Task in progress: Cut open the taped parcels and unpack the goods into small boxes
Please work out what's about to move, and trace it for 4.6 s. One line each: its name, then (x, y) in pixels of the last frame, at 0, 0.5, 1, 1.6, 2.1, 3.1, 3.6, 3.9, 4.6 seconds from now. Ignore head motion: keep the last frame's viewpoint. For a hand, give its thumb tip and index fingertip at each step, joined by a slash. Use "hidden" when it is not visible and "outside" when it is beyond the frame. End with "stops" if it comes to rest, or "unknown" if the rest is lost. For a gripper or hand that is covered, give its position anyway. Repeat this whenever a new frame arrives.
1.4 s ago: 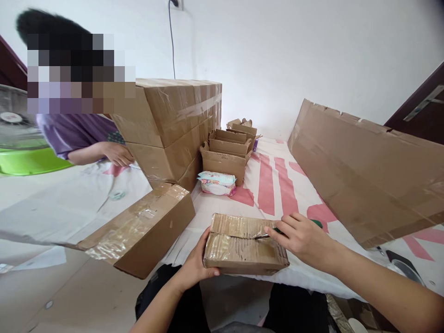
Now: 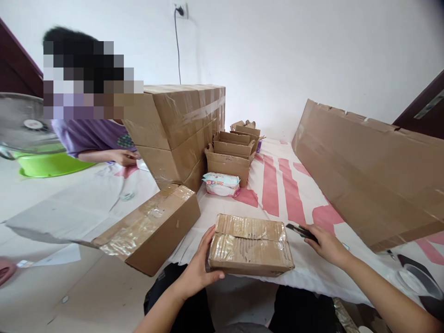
small taped cardboard box: (250, 246) (251, 244) (249, 245) (247, 245) (246, 244) (251, 255) (251, 251) (252, 251) (255, 254)
green utility knife: (309, 235) (314, 247) (323, 252) stops
left hand: (222, 274)/(215, 229) (219, 251)/(218, 239) (220, 243)/(219, 236) (222, 239)/(213, 239) (221, 241)/(215, 237) (228, 254)/(232, 231) (234, 269)/(231, 222) (235, 269)/(231, 225) (236, 254)/(237, 224)
right hand: (307, 235)/(300, 226) (289, 242)/(284, 237) (267, 260)/(269, 242) (253, 275)/(254, 245) (251, 269)/(257, 238) (263, 329)/(272, 295) (270, 257)/(268, 241) (275, 251)/(277, 246) (283, 245)/(290, 247)

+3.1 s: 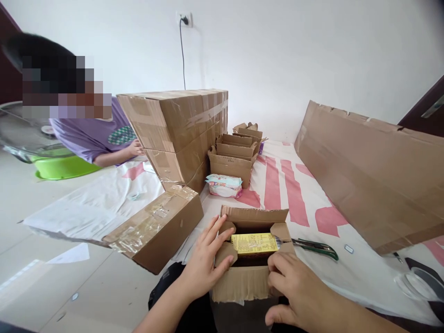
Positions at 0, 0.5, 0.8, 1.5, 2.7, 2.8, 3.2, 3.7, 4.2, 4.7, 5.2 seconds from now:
small taped cardboard box: (253, 254) (253, 251) (254, 251) (256, 254) (256, 253) (255, 254) (255, 254) (258, 252) (258, 252) (258, 252) (248, 241)
yellow snack box: (254, 243) (254, 243) (254, 243) (254, 243) (254, 243) (254, 243) (258, 245) (266, 211) (271, 182) (341, 212) (303, 289)
left hand: (230, 253)/(234, 231) (236, 268)/(233, 222) (237, 268)/(233, 225) (238, 253)/(239, 224) (231, 238)/(225, 245) (226, 234)/(220, 247) (207, 258)/(217, 245) (238, 228)/(241, 199) (260, 190)/(254, 176) (218, 208)/(221, 191) (218, 268)/(213, 251)
right hand: (264, 327)/(273, 294) (271, 257)/(270, 241) (276, 251)/(279, 247) (284, 245)/(291, 247) (295, 243)/(282, 239) (291, 242)/(282, 237) (277, 259)/(272, 235) (285, 213)/(282, 195) (283, 190)/(283, 176) (352, 232)/(334, 205) (319, 293)/(299, 264)

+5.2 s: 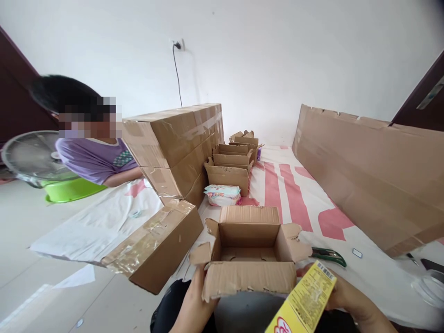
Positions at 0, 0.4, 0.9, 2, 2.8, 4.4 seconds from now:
small taped cardboard box: (250, 252) (231, 223) (232, 215) (234, 196) (225, 193) (225, 193)
yellow snack box: (304, 303) (256, 253) (257, 258) (253, 260) (237, 216) (222, 217)
left hand: (218, 284)/(213, 266) (207, 263)/(201, 256) (225, 242)/(224, 238) (222, 213)/(224, 216) (215, 212)/(216, 212) (222, 262)/(225, 259)
right hand: (324, 306)/(302, 274) (271, 265)/(266, 248) (275, 268)/(269, 248) (270, 268)/(265, 250) (250, 223)/(253, 212) (247, 235)/(243, 231)

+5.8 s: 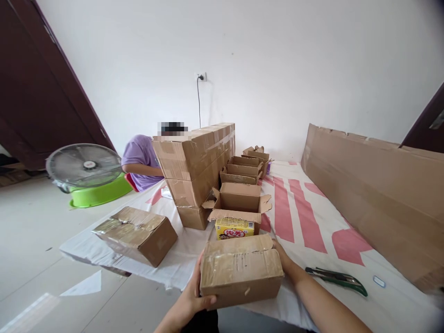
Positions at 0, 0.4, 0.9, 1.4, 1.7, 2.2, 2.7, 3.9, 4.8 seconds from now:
green utility knife: (337, 278) (337, 278) (329, 276) (310, 248) (261, 245) (257, 251) (301, 265) (359, 286) (359, 286)
long taped cardboard box: (241, 270) (245, 270) (253, 275) (259, 277) (257, 280) (258, 281) (281, 283) stops
left hand: (211, 298)/(207, 251) (222, 284)/(222, 260) (227, 294)/(227, 263) (225, 297)/(226, 257) (224, 298)/(227, 257) (224, 298)/(228, 259) (228, 298)/(228, 260) (251, 259)/(259, 254) (254, 256)/(258, 259)
right hand: (260, 245)/(257, 249) (283, 268)/(278, 267) (332, 282)/(325, 270) (311, 254)/(309, 242) (270, 248)/(261, 241) (267, 251)/(255, 250) (319, 267)/(299, 264) (313, 284)/(306, 278) (309, 286)/(301, 285)

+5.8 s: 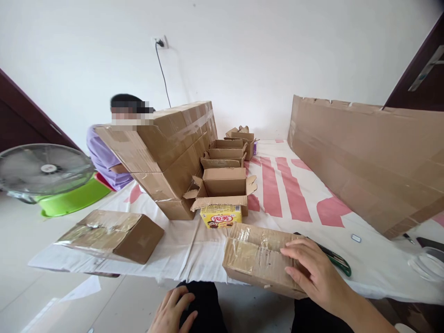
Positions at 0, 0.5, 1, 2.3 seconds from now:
long taped cardboard box: (267, 260) (263, 270) (271, 266) (270, 269)
left hand: (194, 304)/(196, 296) (222, 276)/(229, 262) (230, 284)/(240, 275) (235, 272)/(228, 238)
right hand: (290, 266)/(282, 254) (282, 318)/(271, 301) (294, 261)/(284, 250) (311, 261)/(308, 235)

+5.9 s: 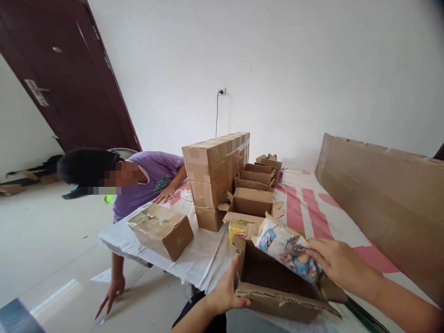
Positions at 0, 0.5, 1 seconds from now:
printed snack bag: (288, 248) (305, 185) (298, 205)
right hand: (308, 246)/(311, 258) (317, 184)/(318, 188) (317, 206)/(316, 210)

